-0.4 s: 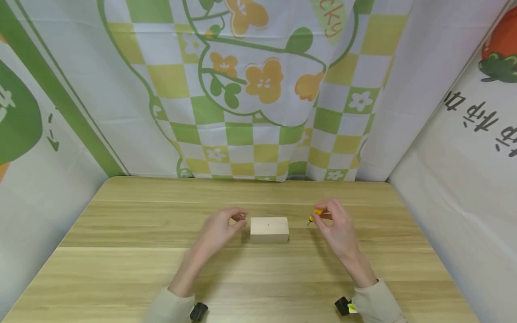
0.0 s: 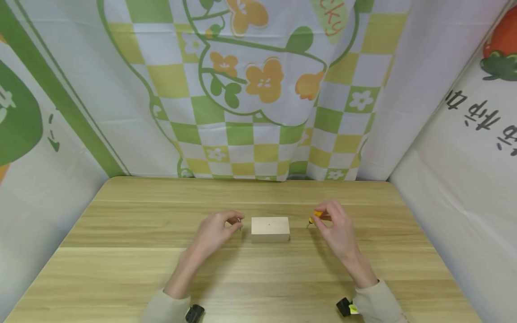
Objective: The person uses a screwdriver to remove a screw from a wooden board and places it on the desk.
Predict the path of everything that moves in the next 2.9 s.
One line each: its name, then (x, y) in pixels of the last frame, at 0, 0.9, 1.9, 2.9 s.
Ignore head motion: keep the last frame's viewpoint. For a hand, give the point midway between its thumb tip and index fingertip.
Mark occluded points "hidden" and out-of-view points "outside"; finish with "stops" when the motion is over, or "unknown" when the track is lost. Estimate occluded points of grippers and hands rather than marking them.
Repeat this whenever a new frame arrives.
yellow and black screwdriver: (316, 216) (319, 224) (314, 241) (317, 243)
left hand: (237, 220) (233, 222) (233, 226) (242, 250)
right hand: (306, 214) (309, 224) (301, 243) (301, 244)

